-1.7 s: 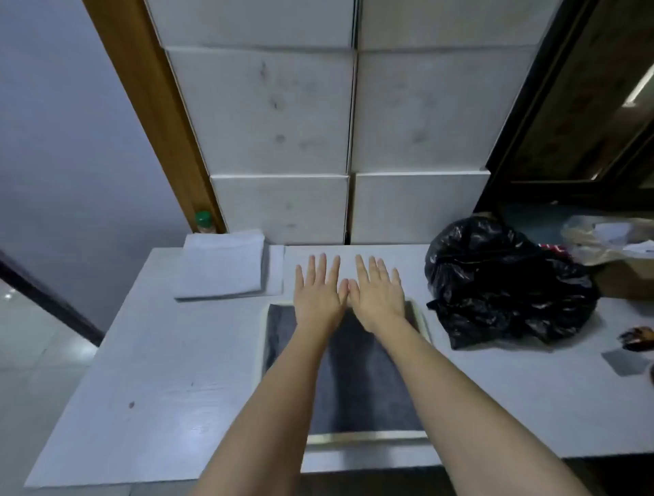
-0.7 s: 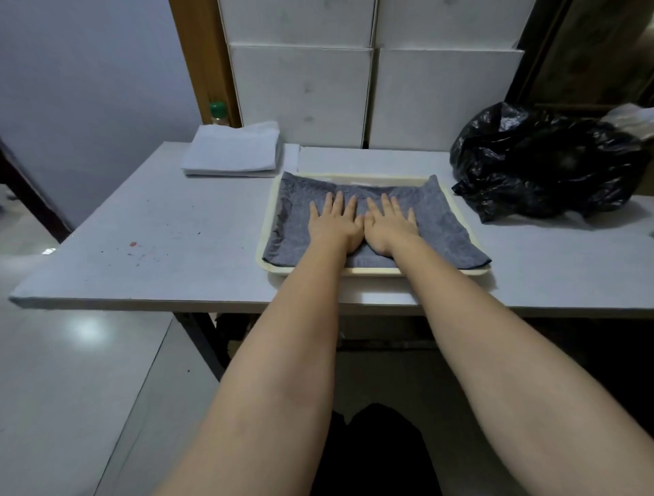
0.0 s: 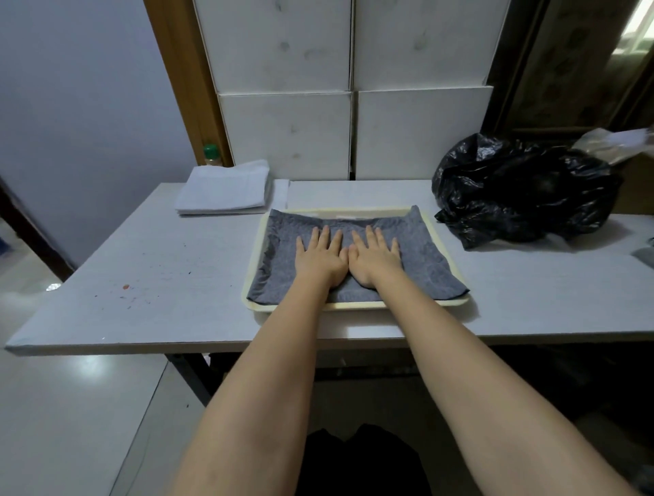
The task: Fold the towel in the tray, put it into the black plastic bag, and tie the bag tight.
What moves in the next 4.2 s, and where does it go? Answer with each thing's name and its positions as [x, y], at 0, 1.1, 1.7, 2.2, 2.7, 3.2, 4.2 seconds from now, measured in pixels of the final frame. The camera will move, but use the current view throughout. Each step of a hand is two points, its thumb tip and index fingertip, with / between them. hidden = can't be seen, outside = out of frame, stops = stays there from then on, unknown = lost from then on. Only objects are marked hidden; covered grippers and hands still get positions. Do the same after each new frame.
grey towel: [353, 260] [347, 259] [336, 258] [323, 260] stops
left hand: [347, 246]/[338, 229] [358, 253]/[349, 249] [365, 226]/[362, 232] [348, 223]/[348, 236] [346, 223]/[342, 218] [372, 240]/[360, 223] [394, 289]/[356, 248]
right hand: [352, 245]/[356, 228] [384, 238]/[384, 208] [408, 260]/[403, 241] [399, 287]/[367, 265] [383, 234]/[377, 230] [361, 251]/[362, 220] [346, 242]/[333, 224]

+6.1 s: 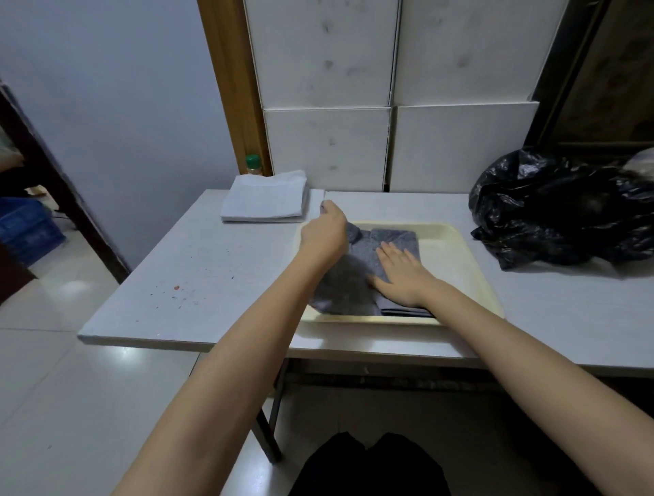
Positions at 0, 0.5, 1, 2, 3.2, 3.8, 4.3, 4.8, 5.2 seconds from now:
grey towel: [366, 271] [383, 271] [384, 269] [379, 270] [382, 273] [380, 270] [376, 256] [383, 280] [389, 287]
left hand: [333, 233]/[323, 206] [389, 251]/[379, 214] [386, 267]/[379, 238] [368, 261]/[373, 252] [376, 248]/[375, 244] [358, 265]/[338, 258] [347, 253]/[340, 244] [352, 264]/[356, 259] [354, 280]/[363, 261]

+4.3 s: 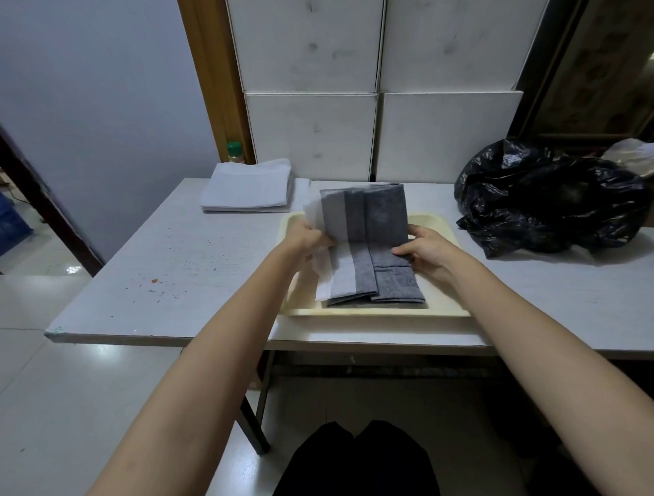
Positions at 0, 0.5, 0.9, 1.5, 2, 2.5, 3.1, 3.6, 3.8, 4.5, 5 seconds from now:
grey towel: [364, 245] [371, 270] [377, 277] [385, 279] [376, 286] [378, 282] [377, 286] [406, 238] [492, 206] [555, 203] [520, 221]
left hand: [334, 243]/[327, 234] [339, 254]/[343, 249] [341, 270]/[351, 251] [362, 256]/[349, 261] [377, 282]/[369, 251] [381, 286]/[366, 256] [357, 284]/[329, 285] [386, 230]/[378, 225] [469, 213]/[460, 212] [527, 190]/[518, 193] [529, 225]/[517, 208]
right hand: [395, 256]/[383, 231] [411, 253]/[394, 253] [393, 251]/[405, 270] [397, 281]/[400, 253] [377, 271]/[379, 246] [382, 278]/[387, 248] [389, 283]/[421, 274] [417, 254]/[422, 229] [509, 223]/[515, 214] [581, 194]/[587, 198] [532, 228]/[527, 206]

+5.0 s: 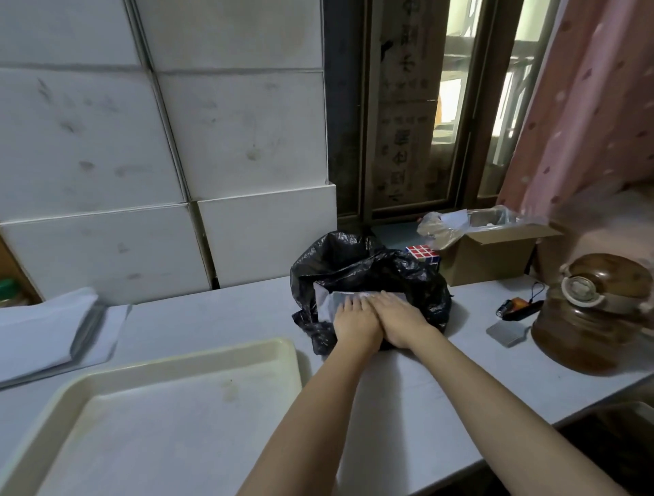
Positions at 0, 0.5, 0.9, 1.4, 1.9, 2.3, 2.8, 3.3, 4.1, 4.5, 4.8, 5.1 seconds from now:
grey towel: [363, 309] [369, 312] [369, 312] [377, 327] [389, 350] [404, 378] hidden hidden hidden hidden hidden hidden
black plastic bag: [370, 289] [368, 295] [373, 295] [378, 309] [377, 307] [397, 365] [394, 410] [386, 431] [368, 400] [366, 388] stops
left hand: [371, 313]/[359, 294] [303, 288]/[296, 276] [295, 283]/[293, 285] [280, 355]/[295, 338] [298, 230]/[294, 233] [368, 353]/[358, 325] [374, 357]/[399, 341] [360, 351]/[365, 384] [362, 331]/[379, 368] [345, 327]/[367, 351] [382, 373]/[396, 365] [365, 382]/[356, 364]
right hand: [375, 314]/[368, 290] [401, 276]/[396, 235] [418, 279]/[424, 269] [472, 377]/[452, 336] [432, 186]/[438, 190] [465, 285]/[495, 275] [433, 320]/[426, 312] [396, 318]/[397, 347] [362, 367]/[347, 375] [382, 347]/[369, 354] [382, 340]/[372, 347] [378, 351]/[370, 353]

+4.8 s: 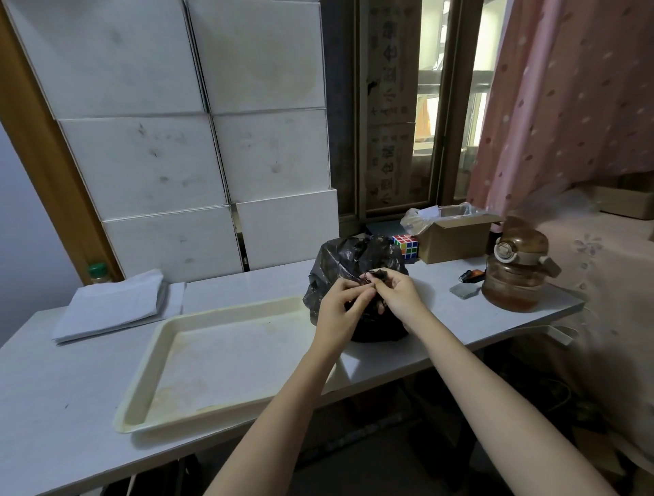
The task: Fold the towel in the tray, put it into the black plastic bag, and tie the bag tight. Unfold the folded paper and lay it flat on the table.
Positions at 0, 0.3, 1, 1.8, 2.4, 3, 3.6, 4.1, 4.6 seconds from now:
black plastic bag: [358, 287] [359, 289] [361, 289] [362, 287] [351, 283] [368, 283] [394, 285] [390, 270] [390, 270]
left hand: [368, 288]/[377, 287] [360, 301]/[354, 291] [358, 289]/[357, 285] [298, 285]/[295, 282] [284, 278]/[284, 276] [351, 242]/[340, 234] [358, 236]/[347, 232] [251, 300]/[240, 282] [230, 358]/[214, 338]
right hand: [369, 276]/[363, 278] [366, 281]/[362, 281] [376, 289]/[371, 278] [425, 285]/[425, 285] [452, 284]/[453, 285] [382, 251]/[387, 224] [368, 251]/[372, 249] [256, 297]/[255, 275] [241, 352]/[246, 331]

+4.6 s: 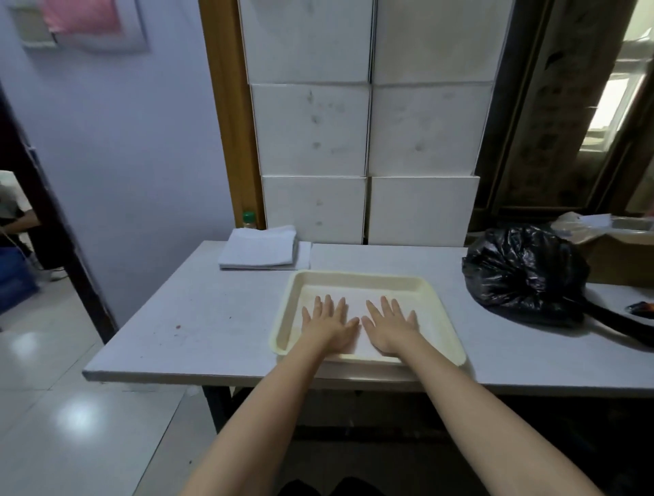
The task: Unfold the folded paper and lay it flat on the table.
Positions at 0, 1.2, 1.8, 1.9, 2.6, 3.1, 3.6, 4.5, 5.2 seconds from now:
cream plastic tray: [364, 318] [364, 318] [364, 318] [364, 318] [364, 318] [364, 318] [364, 318] [256, 324] [196, 304]
folded white paper: [259, 246] [259, 246] [259, 242] [259, 241] [272, 231] [353, 266] [370, 278] [352, 287] [354, 297]
left hand: [355, 318]/[340, 296] [233, 249]/[221, 254] [231, 245]/[222, 241] [234, 248]/[228, 247] [255, 245]/[250, 244] [326, 283]/[322, 267] [341, 294]/[336, 280] [187, 307]/[187, 289] [216, 250]/[232, 239]
right hand: [365, 315]/[369, 298] [262, 255]/[270, 243] [256, 258]/[265, 256] [263, 257]/[267, 256] [321, 255]/[304, 238] [399, 277]/[414, 265] [434, 262]/[395, 280] [378, 290]/[373, 280] [378, 295]/[376, 288]

